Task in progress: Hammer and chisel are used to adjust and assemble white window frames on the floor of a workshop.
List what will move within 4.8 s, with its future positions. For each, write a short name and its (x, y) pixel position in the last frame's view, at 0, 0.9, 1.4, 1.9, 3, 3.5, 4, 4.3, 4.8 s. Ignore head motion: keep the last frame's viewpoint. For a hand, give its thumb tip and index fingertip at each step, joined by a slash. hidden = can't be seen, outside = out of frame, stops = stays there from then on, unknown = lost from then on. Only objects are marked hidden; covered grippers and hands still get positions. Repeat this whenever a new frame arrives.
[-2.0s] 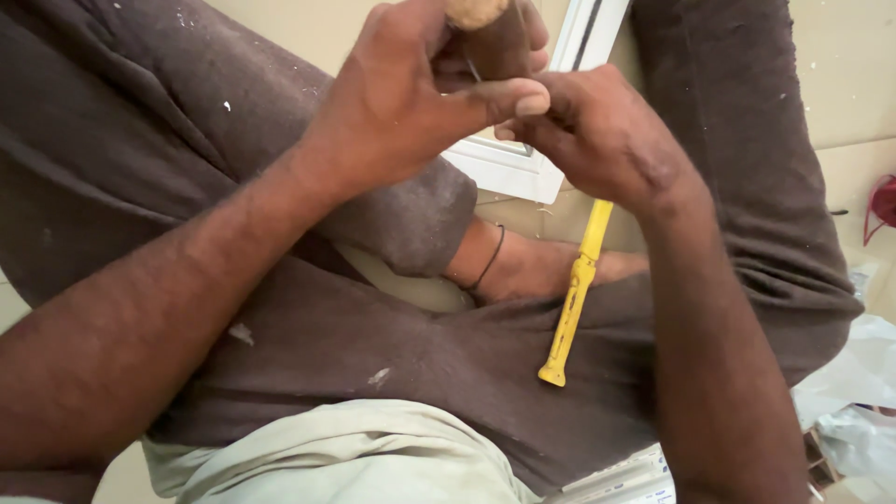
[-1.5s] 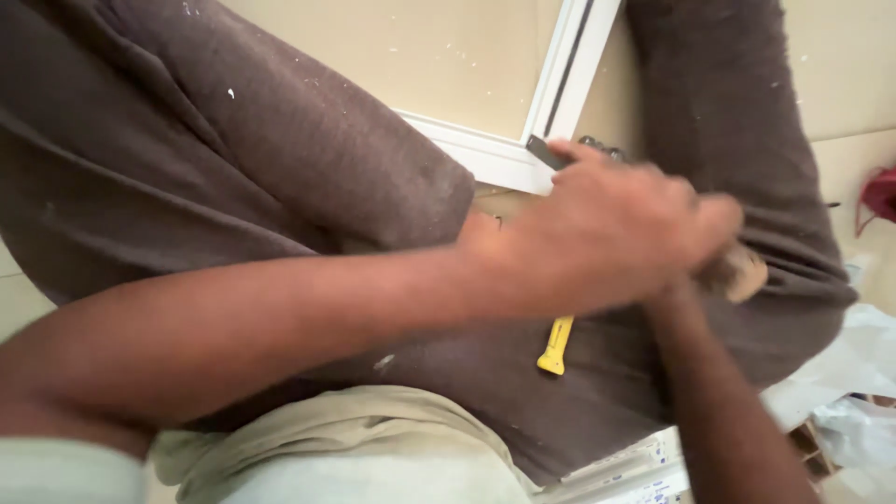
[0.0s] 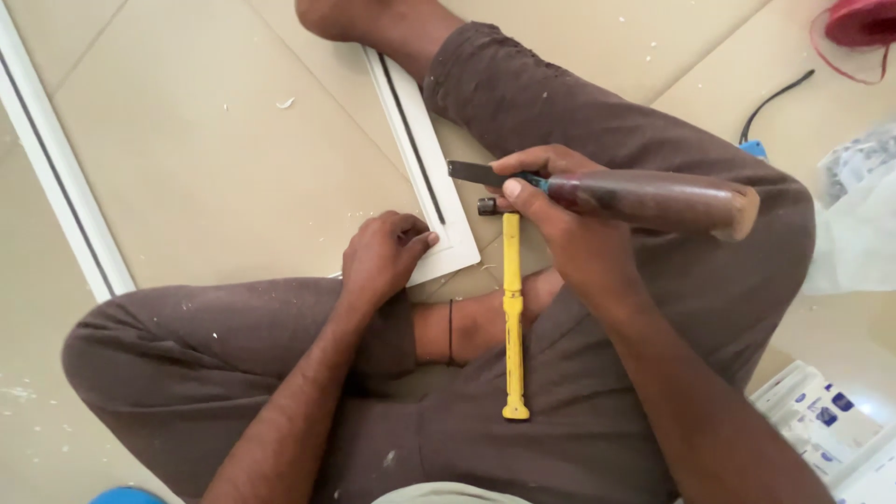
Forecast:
wooden-handled chisel: (602, 193) (441, 283) (449, 278) (432, 277) (428, 272) (429, 85) (593, 231) (564, 253) (555, 249)
left hand: (434, 240)/(424, 238) (518, 407)/(509, 363) (515, 362)/(500, 357) (499, 355)/(476, 356) (488, 357)/(473, 348) (445, 71)/(443, 53) (179, 157)/(188, 147) (301, 154)/(297, 145) (336, 163)/(335, 153)
right hand: (511, 185)/(503, 171) (443, 279)/(422, 254) (449, 267)/(432, 245) (425, 270)/(412, 244) (425, 265)/(412, 239) (430, 175)/(427, 160) (515, 234)/(512, 217) (509, 252)/(489, 226) (505, 247)/(479, 230)

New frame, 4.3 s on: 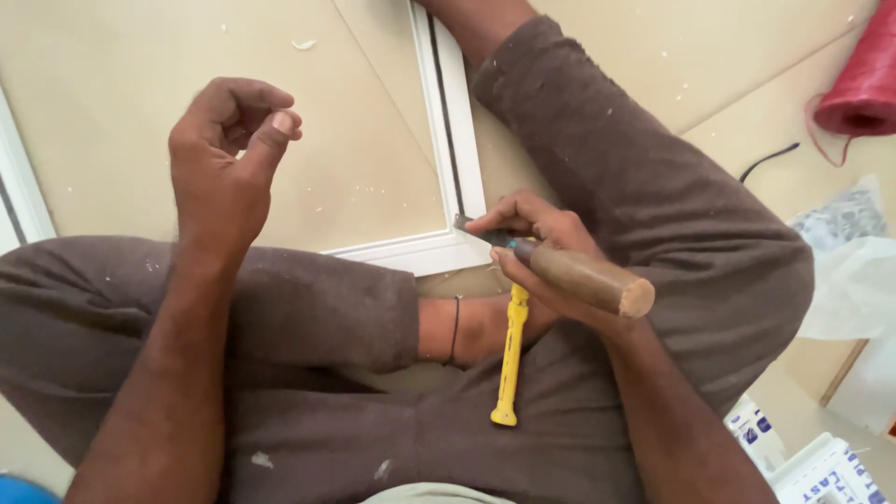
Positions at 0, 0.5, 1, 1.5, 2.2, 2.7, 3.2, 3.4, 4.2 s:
wooden-handled chisel: (553, 263) (542, 258) (445, 261) (764, 266) hidden hidden hidden hidden hidden
white window frame: (455, 182) (455, 182) (249, 97) outside outside hidden outside outside hidden
left hand: (282, 112)/(278, 101) (319, 129)/(319, 119) (405, 248)/(396, 207) (402, 194)/(365, 139) (379, 187)/(313, 95) outside outside (87, 266)/(133, 211) unknown
right hand: (497, 255)/(481, 225) (492, 249)/(468, 228) (443, 210)/(430, 195) outside outside (402, 44)/outside (372, 243)/(320, 187) (352, 243)/(298, 203) unknown

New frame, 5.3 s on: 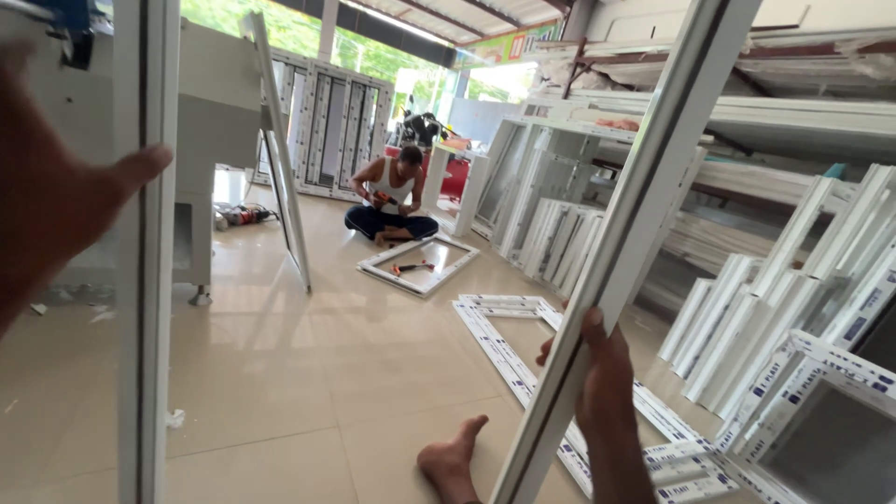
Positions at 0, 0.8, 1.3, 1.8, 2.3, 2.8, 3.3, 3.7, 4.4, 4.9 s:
white window frame: (392, 252) (357, 387) (342, 422) (342, 437) (348, 423) (366, 449) (358, 431) (364, 436) (358, 434) (365, 409)
left hand: (153, 162)/(73, 127) (208, 483)/(182, 482) outside outside outside/(208, 500) outside outside/(249, 495) outside outside outside
right hand: (597, 308)/(567, 310) outside outside outside (443, 434)/(467, 419) (476, 421)/(492, 423) (452, 425)/(481, 384) outside outside outside

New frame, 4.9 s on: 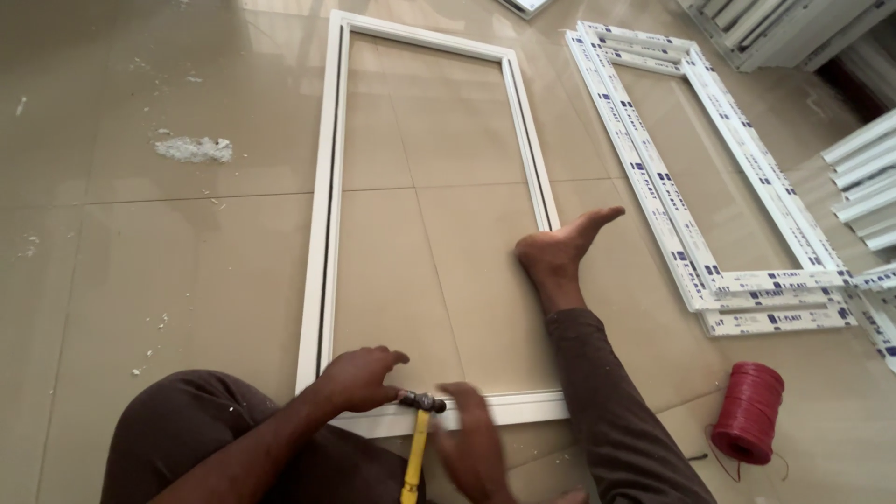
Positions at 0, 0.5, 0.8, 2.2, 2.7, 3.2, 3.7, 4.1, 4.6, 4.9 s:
yellow-handled hammer: (416, 448) (416, 448) (416, 448) (416, 448) (416, 448) (426, 489) (427, 482) (421, 472) (489, 418) outside
white window frame: (434, 217) (431, 229) (420, 323) stops
left hand: (399, 394)/(403, 359) (393, 415)/(400, 397) (374, 415)/(389, 389) (488, 479)/(465, 369) (454, 420)/(449, 413) (446, 409)/(439, 392) (448, 419)/(444, 404) (448, 405)/(440, 396) (441, 395)/(430, 390) (438, 401)/(428, 399)
right hand: (440, 424)/(448, 390) (530, 494)/(551, 468) (522, 500)/(528, 474) unknown

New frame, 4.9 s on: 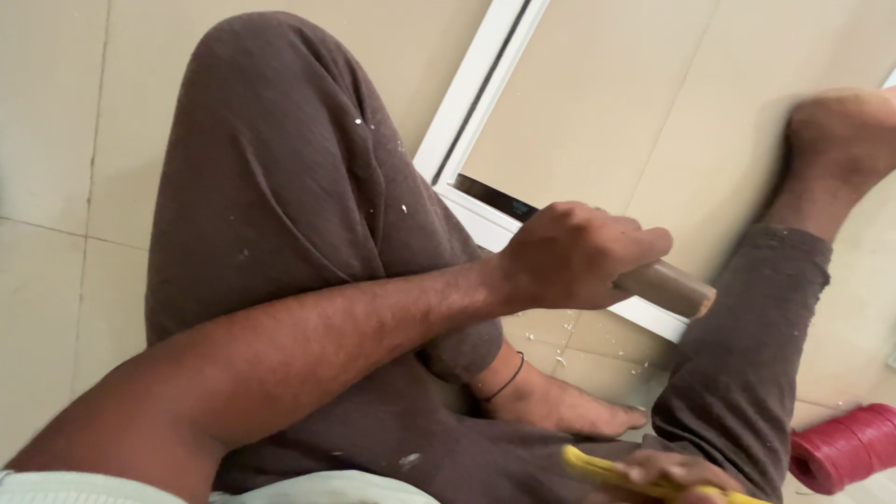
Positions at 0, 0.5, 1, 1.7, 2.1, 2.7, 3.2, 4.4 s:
wooden-handled chisel: (582, 241) (568, 239) (555, 224) (446, 112) (430, 104) (428, 140) (458, 155) (415, 128)
yellow-handled hammer: (686, 484) (681, 406) (706, 429) (610, 397) (606, 402) (666, 451) hidden (558, 360)
left hand: (649, 263)/(641, 253) (627, 256)/(618, 255) (622, 276)/(611, 266) (524, 89)/(473, 78) (499, 60)/(457, 64) (500, 152)/(470, 149) (515, 192)/(486, 180) (491, 119)/(454, 128)
right hand: (722, 497)/(690, 472) (673, 462)/(620, 449) (650, 429)/(714, 410) (579, 392)/(618, 359) (576, 396)/(617, 362) (643, 412)/(694, 355) (651, 402)/(710, 314) (543, 378)/(575, 334)

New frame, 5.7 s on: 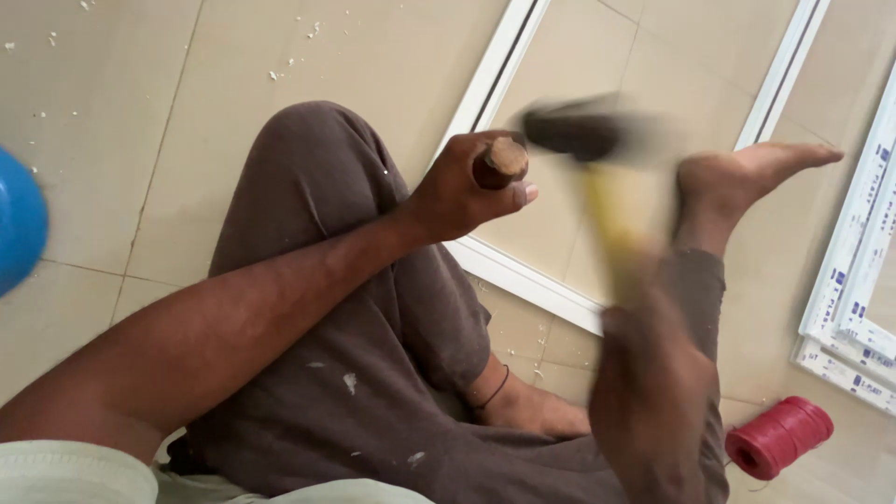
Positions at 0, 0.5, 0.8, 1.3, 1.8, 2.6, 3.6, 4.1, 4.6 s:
wooden-handled chisel: (496, 167) (512, 190) (501, 190) (461, 321) (457, 320) (451, 310) (453, 301) (446, 298) (454, 285)
yellow-handled hammer: (613, 217) (728, 270) (648, 272) (555, 336) (548, 330) (625, 337) (621, 408) (619, 430) (618, 412)
left hand: (536, 189)/(511, 182) (545, 209)/(518, 202) (549, 213)/(529, 198) (491, 395)/(490, 389) (495, 395)/(486, 386) (493, 368)/(485, 358) (498, 360)/(495, 343) (496, 336)/(476, 326) (483, 311)/(482, 291)
right hand: (630, 315)/(637, 276) (639, 343)/(676, 272) (614, 351)/(656, 298) (541, 382)/(568, 345) (535, 375)/(561, 340) (596, 392)/(638, 356) (773, 122)/(879, 131) (840, 151)/(819, 118) (765, 167)/(828, 181)

